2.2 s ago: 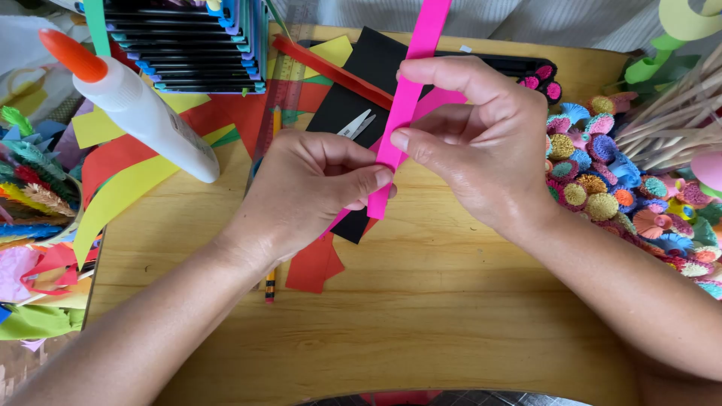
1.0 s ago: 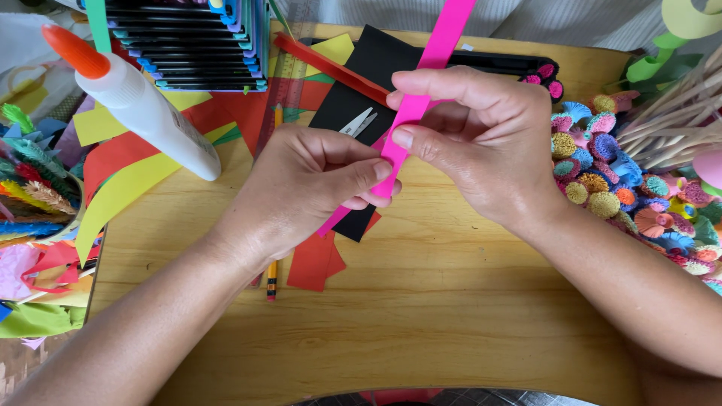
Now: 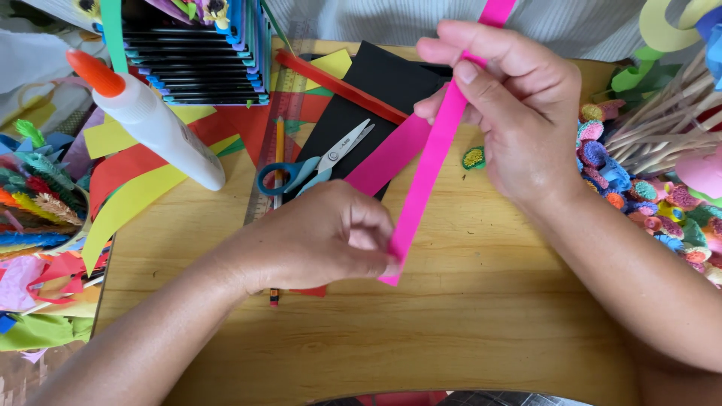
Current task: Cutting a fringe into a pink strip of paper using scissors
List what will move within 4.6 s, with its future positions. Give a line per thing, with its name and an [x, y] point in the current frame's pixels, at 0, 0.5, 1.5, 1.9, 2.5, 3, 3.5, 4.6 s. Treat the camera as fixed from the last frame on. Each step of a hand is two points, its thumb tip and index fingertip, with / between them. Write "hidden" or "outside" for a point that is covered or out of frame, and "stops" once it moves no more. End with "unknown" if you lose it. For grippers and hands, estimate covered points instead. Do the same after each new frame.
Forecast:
long narrow pink paper strip: [448, 118] [451, 192] [396, 162] [392, 161] [404, 161] [403, 151] [405, 155] [400, 135]
left hand: [397, 271]/[392, 273] [381, 151]/[366, 142] [374, 145]/[375, 153] [375, 144]/[375, 159] [395, 165]/[396, 160] [356, 130]/[353, 132] [392, 165]/[400, 152] [314, 97]/[312, 94]
right hand: [461, 66]/[446, 30] [413, 168]/[399, 49] [391, 172]/[383, 191] [387, 177]/[385, 196] [394, 182]/[396, 180] [399, 174]/[404, 176] [401, 176]/[403, 198] [411, 148]/[411, 109]

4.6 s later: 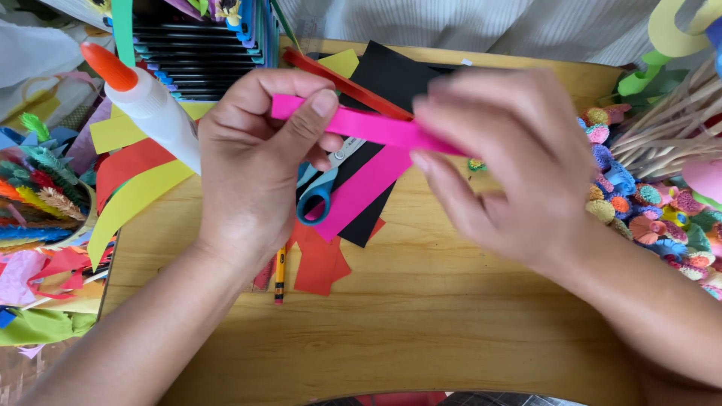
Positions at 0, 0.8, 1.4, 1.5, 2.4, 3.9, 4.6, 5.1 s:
long narrow pink paper strip: [412, 135] [530, 172] [503, 75] [498, 65] [530, 196] [573, 157] [596, 164] [593, 160]
blue-handled scissors: [334, 161] [334, 161] [334, 161] [334, 161] [334, 161] [330, 145] [400, 156] [390, 140]
left hand: [328, 95]/[325, 92] [361, 126]/[355, 115] [320, 89]/[311, 81] [312, 86]/[303, 77] [382, 147]/[371, 135] [313, 190]/[285, 174] [421, 212]/[386, 165] [404, 201]/[380, 173]
right hand: [424, 148]/[424, 109] [462, 122]/[398, 110] [720, 2]/[652, 4] outside [398, 159]/[399, 139] [430, 112]/[441, 91] [456, 120]/[463, 93] [452, 115]/[462, 89]

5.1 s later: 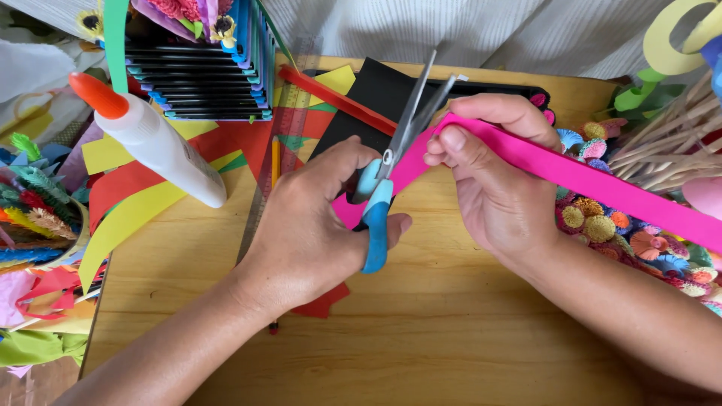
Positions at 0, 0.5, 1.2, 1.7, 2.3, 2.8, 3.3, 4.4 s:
long narrow pink paper strip: [592, 183] [594, 182] [586, 180] [584, 179] [583, 179] [581, 181] stops
blue-handled scissors: [386, 164] [391, 171] [398, 178] stops
left hand: [401, 223]/[376, 196] [377, 219]/[397, 186] [393, 230]/[403, 181] [390, 230]/[397, 198] [391, 226]/[389, 209] [397, 230]/[382, 213] [395, 231]/[384, 220] [396, 232]/[380, 225]
right hand: [448, 136]/[458, 111] [451, 137]/[465, 114] [443, 143]/[460, 120] [439, 144]/[454, 125] [441, 140]/[457, 123] [438, 141]/[455, 123] stops

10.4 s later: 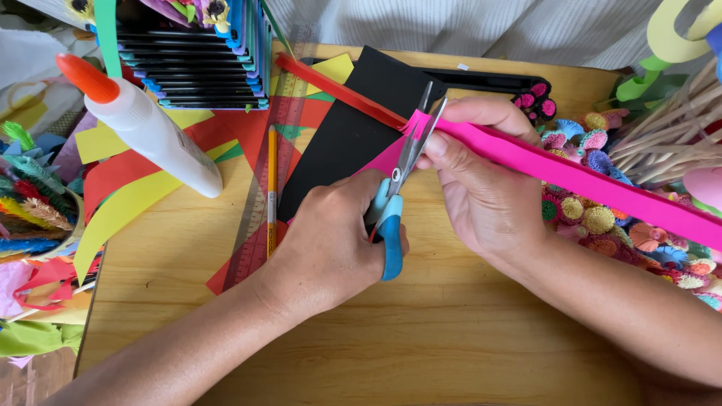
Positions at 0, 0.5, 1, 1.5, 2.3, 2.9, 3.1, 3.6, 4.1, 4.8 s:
left hand: [392, 237]/[377, 226] [392, 237]/[378, 223] [392, 237]/[375, 227] [391, 238]/[375, 226] [378, 224]/[373, 222] [383, 232]/[370, 226] [390, 239]/[373, 230] [388, 238]/[373, 227] [387, 241]/[371, 228] [376, 237]/[371, 227]

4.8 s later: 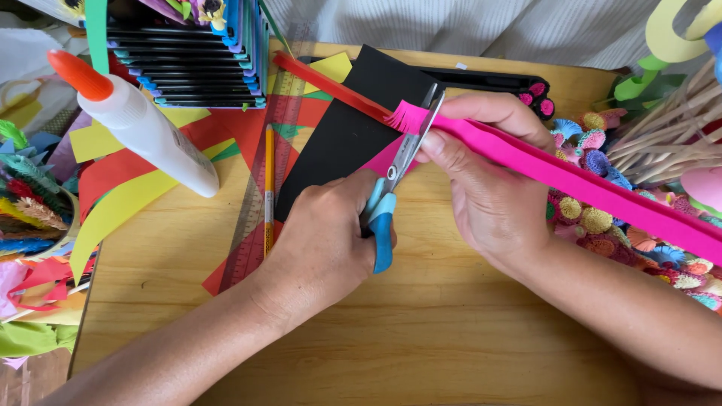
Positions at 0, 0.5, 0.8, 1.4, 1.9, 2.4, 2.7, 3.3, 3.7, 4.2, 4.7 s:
long narrow pink paper strip: [563, 177] [563, 173] [563, 173] [563, 173] [565, 173] [563, 173] [563, 179] [573, 165] [567, 162] [564, 164] [557, 165]
left hand: [376, 236]/[371, 226] [374, 227]/[367, 224] [384, 235]/[374, 224] [379, 229]/[368, 226] [378, 231]/[368, 223] [379, 230]/[370, 224] [383, 229]/[367, 223] [378, 228]/[391, 187] [377, 227]/[383, 196] [378, 226]/[380, 193] [376, 226]/[389, 183]
right hand: [430, 140]/[447, 114] [430, 137]/[447, 113] [428, 142]/[445, 117] [427, 139]/[443, 115] [427, 140]/[445, 115] [427, 141]/[444, 114] [426, 144]/[443, 116] [443, 135]/[460, 113] [437, 132]/[451, 117] [433, 138]/[450, 121] [427, 143]/[439, 127]

